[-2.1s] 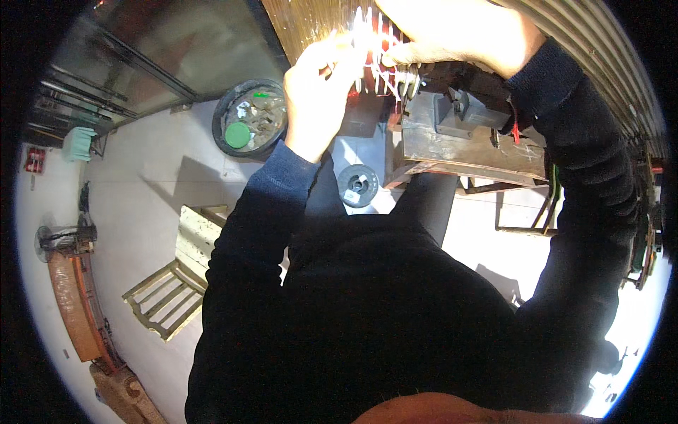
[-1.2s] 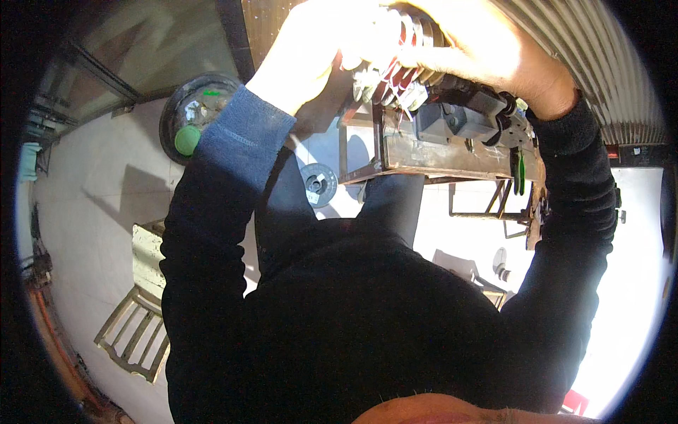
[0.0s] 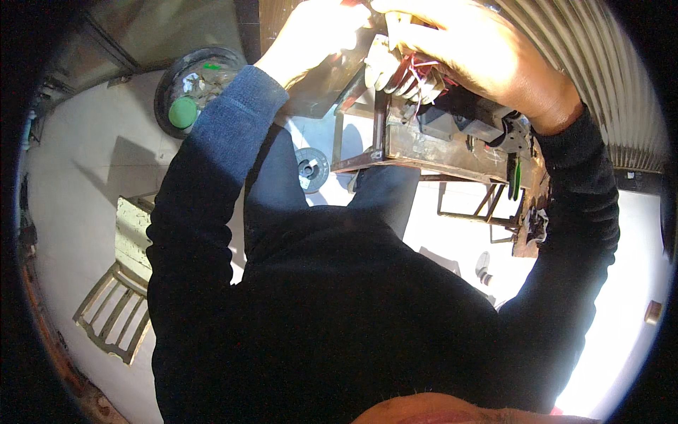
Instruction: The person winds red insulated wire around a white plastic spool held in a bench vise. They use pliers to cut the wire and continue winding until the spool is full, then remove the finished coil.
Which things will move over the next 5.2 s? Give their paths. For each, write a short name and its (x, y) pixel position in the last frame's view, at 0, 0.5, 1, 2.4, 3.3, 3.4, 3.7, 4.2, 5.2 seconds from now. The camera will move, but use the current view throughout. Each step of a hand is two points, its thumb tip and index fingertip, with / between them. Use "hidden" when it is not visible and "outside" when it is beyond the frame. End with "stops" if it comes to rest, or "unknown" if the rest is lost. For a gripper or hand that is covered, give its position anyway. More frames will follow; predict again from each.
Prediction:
white ribbed spool with red wire: (406, 64) (398, 58) (399, 60) (405, 49) (413, 51) (413, 51) (420, 55) (416, 52) (409, 48)
left hand: (369, 34)/(373, 22) (377, 34)/(380, 23) (378, 35)/(380, 21) (404, 37)/(386, 34) (399, 30)/(390, 21) (399, 30)/(389, 22) (405, 34)/(395, 18) (395, 1)/outside outside
right hand: (420, 39)/(394, 13) (409, 41)/(388, 21) (409, 36)/(387, 20) (432, 42)/(420, 30) (495, 45)/(467, 34) (496, 47)/(467, 36) (506, 52)/(472, 41) (481, 62)/(442, 18) (466, 65)/(467, 26)

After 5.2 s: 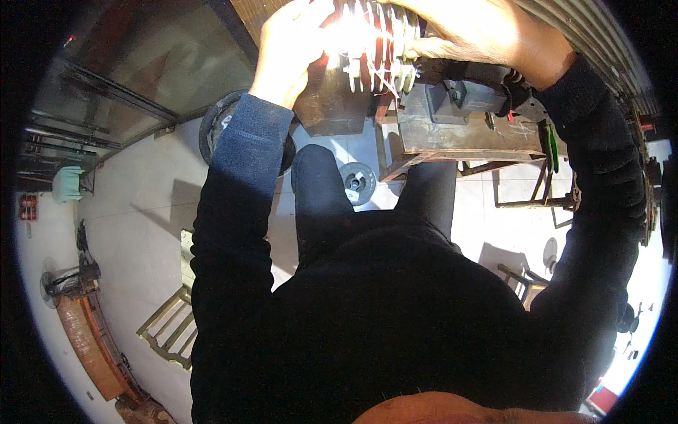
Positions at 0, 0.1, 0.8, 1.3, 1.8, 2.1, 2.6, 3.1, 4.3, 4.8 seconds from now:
white ribbed spool with red wire: (378, 48) (379, 47) (379, 47) (378, 52) (379, 56) (376, 53) (374, 52) (376, 53) (362, 55) (362, 47)
metal wing nut: (417, 72) (417, 72) (417, 72) (416, 83) (416, 79) (422, 77) (422, 74) (425, 77) (432, 71) (432, 71)
left hand: (327, 13)/(335, 10) (315, 12)/(324, 10) (303, 3)/(324, 3) (331, 30)/(326, 13) (337, 9)/(355, 19) (330, 18)/(348, 13) (326, 16)/(342, 10) (328, 25)/(342, 23) (318, 47)/(330, 42) (318, 48)/(320, 42)
right hand: (416, 43)/(401, 7) (416, 37)/outside (450, 94)/(446, 70) (416, 104)/(422, 78) (420, 95)/(419, 78) (424, 94)/(424, 73) (424, 97)/(424, 76) (425, 97)/(427, 76) (489, 121)/(498, 107) (562, 148)/(569, 147)

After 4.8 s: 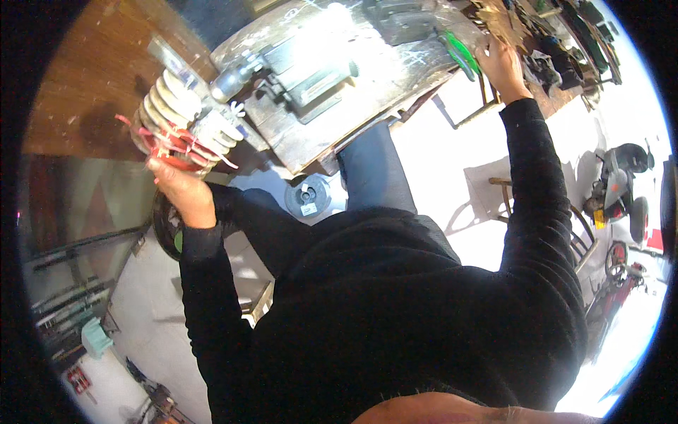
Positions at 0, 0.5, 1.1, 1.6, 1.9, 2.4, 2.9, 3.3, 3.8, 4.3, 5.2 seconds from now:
white ribbed spool with red wire: (182, 125) (186, 127) (193, 120) (198, 117) (196, 120) (189, 128) (191, 127) (193, 114) (191, 112) (196, 122) (194, 116)
green-handled pliers: (458, 51) (477, 56) (296, 143) (278, 150) (278, 139) (284, 150) (270, 148) (286, 160) (260, 181) (281, 159) (288, 170)
metal wing nut: (237, 109) (237, 109) (237, 109) (236, 104) (242, 92) (236, 100) (245, 94) (237, 102) (220, 118) (243, 98) (235, 108)
left hand: (154, 157)/(165, 134) (171, 144)/(173, 131) (156, 133)/(186, 118) (171, 134)/(193, 120) (160, 126)/(178, 98) (151, 127)/(194, 110) (142, 122)/(190, 104) (184, 138)/(181, 123) (188, 139)/(186, 124) (169, 130)/(198, 111) (180, 130)/(193, 120)
right hand: (475, 44)/(483, 39) (482, 51)/(487, 52) (314, 178)/(306, 161) (297, 182)/(298, 170) (298, 167)/(289, 156) (312, 178)/(299, 162) (287, 167)/(276, 146) (327, 187)/(305, 160) (299, 155)/(277, 157) (308, 183)/(288, 157) (328, 186)/(304, 166)

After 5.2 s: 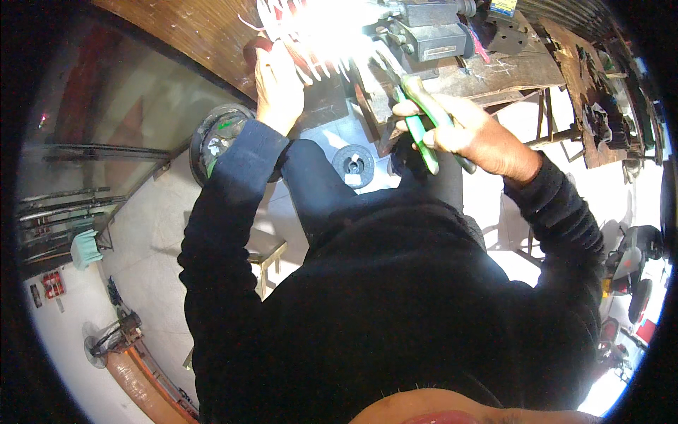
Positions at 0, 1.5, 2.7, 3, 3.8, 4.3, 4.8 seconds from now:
green-handled pliers: (413, 98) (544, 58) (540, 64) stops
left hand: (283, 43)/(296, 42) (275, 53)/(283, 42) (270, 22)/(314, 29) (275, 26)/(314, 41) (269, 23)/(316, 50) (262, 21)/(313, 34) (265, 19)/(316, 36)
right hand: (426, 135)/(405, 112) (539, 70)/(548, 67) (374, 45)/(365, 56) (379, 44)/(369, 28) (374, 43)/(368, 37) (381, 47)/(377, 43) (380, 44)/(375, 37)

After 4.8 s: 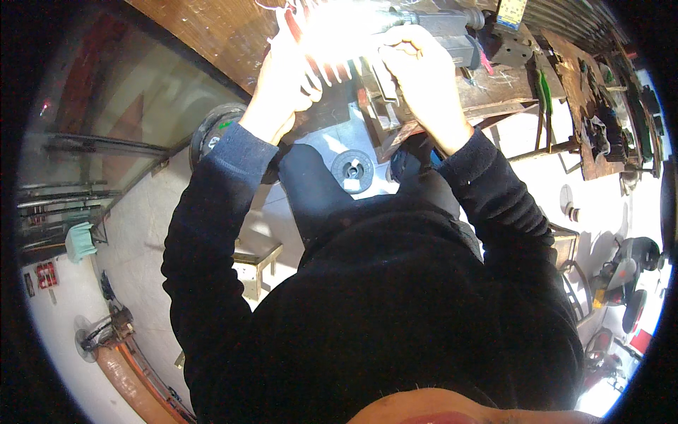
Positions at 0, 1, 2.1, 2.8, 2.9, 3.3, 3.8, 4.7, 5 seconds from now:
left hand: (279, 19)/(327, 40) (274, 23)/(321, 29) (279, 22)/(324, 33) (273, 25)/(322, 40) (274, 24)/(323, 37) (269, 34)/(316, 36) (287, 21)/(323, 21) (286, 28)/(321, 28) (282, 25)/(318, 48)

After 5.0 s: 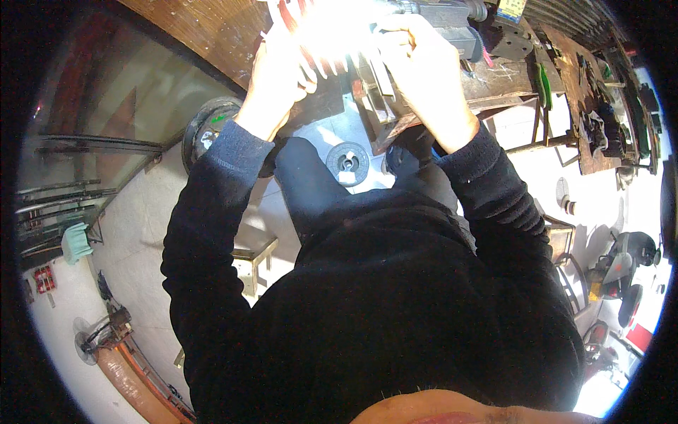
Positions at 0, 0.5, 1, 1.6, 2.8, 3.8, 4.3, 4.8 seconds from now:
left hand: (275, 15)/(313, 39) (284, 12)/(315, 18) (275, 19)/(310, 23) (279, 22)/(311, 28) (268, 19)/(314, 18) (285, 30)/(314, 25) (285, 35)/(310, 26) (279, 28)/(312, 32)

